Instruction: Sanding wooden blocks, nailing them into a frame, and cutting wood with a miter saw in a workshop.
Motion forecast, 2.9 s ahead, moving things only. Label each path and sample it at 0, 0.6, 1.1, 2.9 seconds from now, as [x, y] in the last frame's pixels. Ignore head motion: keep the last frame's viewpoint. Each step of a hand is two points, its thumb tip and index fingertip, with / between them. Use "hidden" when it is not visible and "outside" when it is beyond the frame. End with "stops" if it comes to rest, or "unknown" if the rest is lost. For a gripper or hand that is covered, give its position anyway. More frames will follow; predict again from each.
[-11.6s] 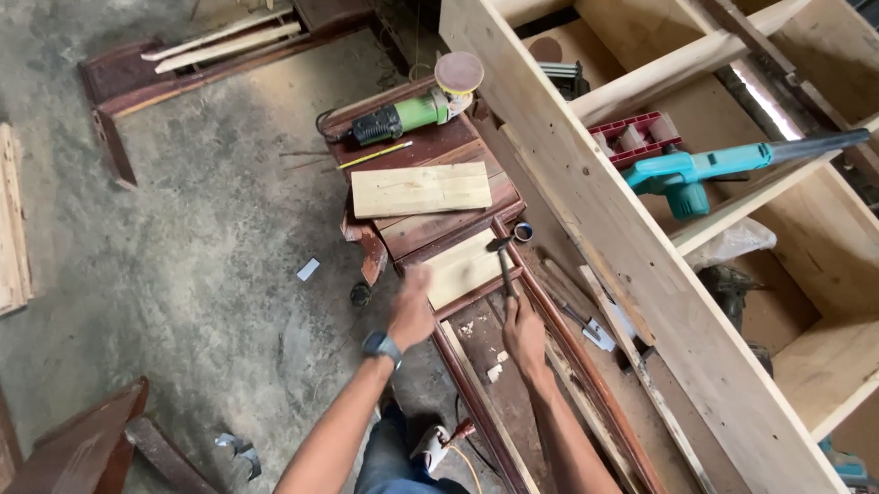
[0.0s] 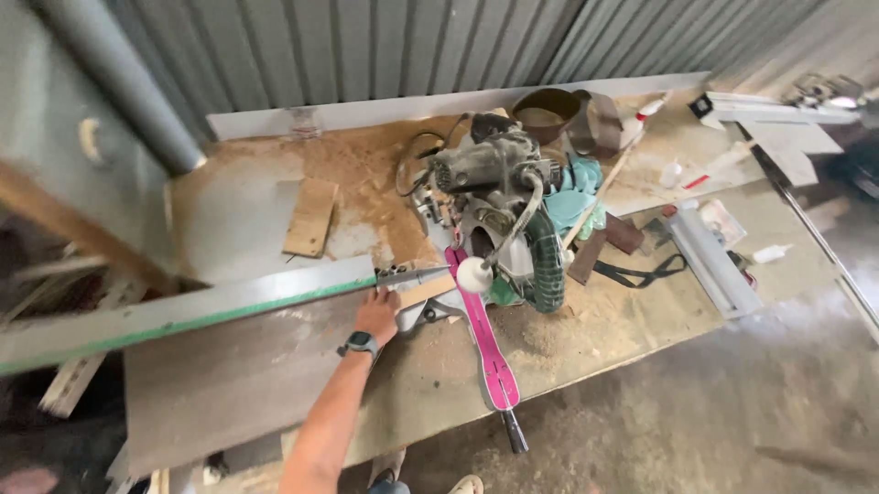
short narrow pale wood strip: [423, 291] [430, 282] [480, 408] hidden
left hand: [390, 312]/[394, 295] [410, 305]/[401, 282] [465, 423]/[472, 420] unknown
right hand: [573, 484]/[578, 479] [524, 267]/[566, 227] [570, 396]/[574, 387] unknown

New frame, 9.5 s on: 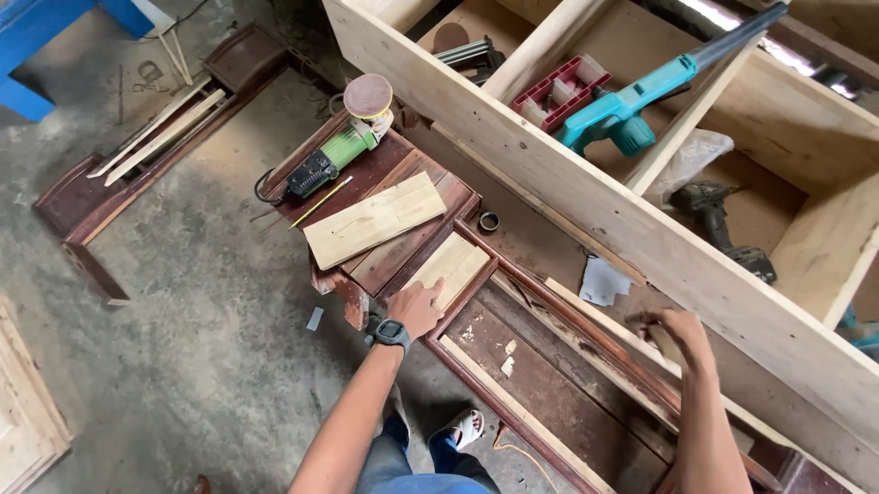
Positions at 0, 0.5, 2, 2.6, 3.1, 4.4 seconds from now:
small wooden-handled hammer: [650, 333] [518, 288] [493, 286] [490, 281] [507, 323] [456, 313]
short narrow pale wood strip: [459, 276] [462, 277] [449, 275] [452, 277] [416, 274] [446, 279]
left hand: [441, 313]/[443, 283] [441, 313]/[444, 282] [425, 303]/[432, 275] [424, 301]/[431, 274] [389, 291]/[393, 285] [430, 308]/[421, 283]
right hand: [638, 322]/[637, 325] [512, 317]/[516, 320] [488, 317]/[493, 309] [485, 314]/[489, 303] [501, 354]/[500, 353] [453, 349]/[456, 336]

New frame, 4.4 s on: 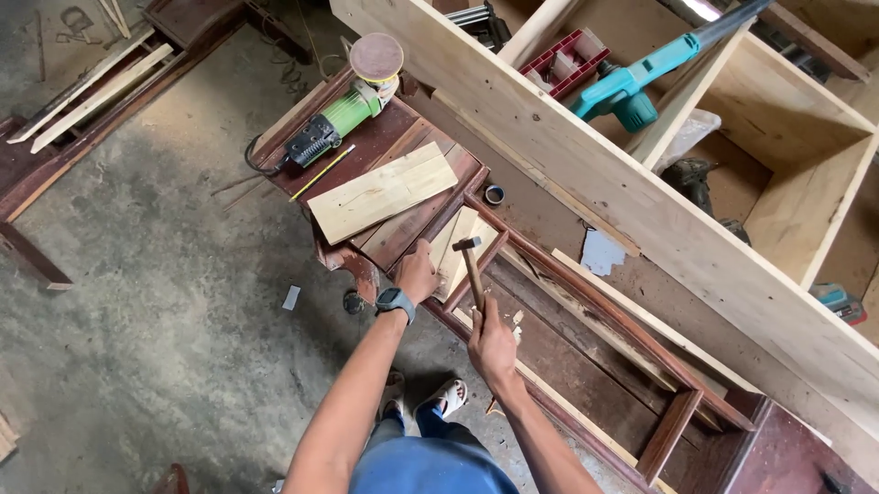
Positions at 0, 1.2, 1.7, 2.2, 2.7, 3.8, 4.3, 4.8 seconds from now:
small wooden-handled hammer: [475, 280] [468, 287] [469, 285] [470, 281] [459, 313] [464, 318] [474, 337] [548, 334]
left hand: [438, 278]/[428, 254] [433, 274]/[425, 256] [437, 274]/[425, 258] [439, 275]/[427, 261] [437, 272]/[429, 280] [434, 271]/[425, 274] [458, 270]/[433, 246] [428, 257]/[446, 258]
right hand: [472, 315]/[472, 303] [469, 326]/[472, 316] [464, 320]/[469, 317] [467, 317]/[470, 316] [455, 345]/[459, 344] [461, 356]/[465, 354] [467, 372]/[469, 373] [544, 359]/[554, 343]

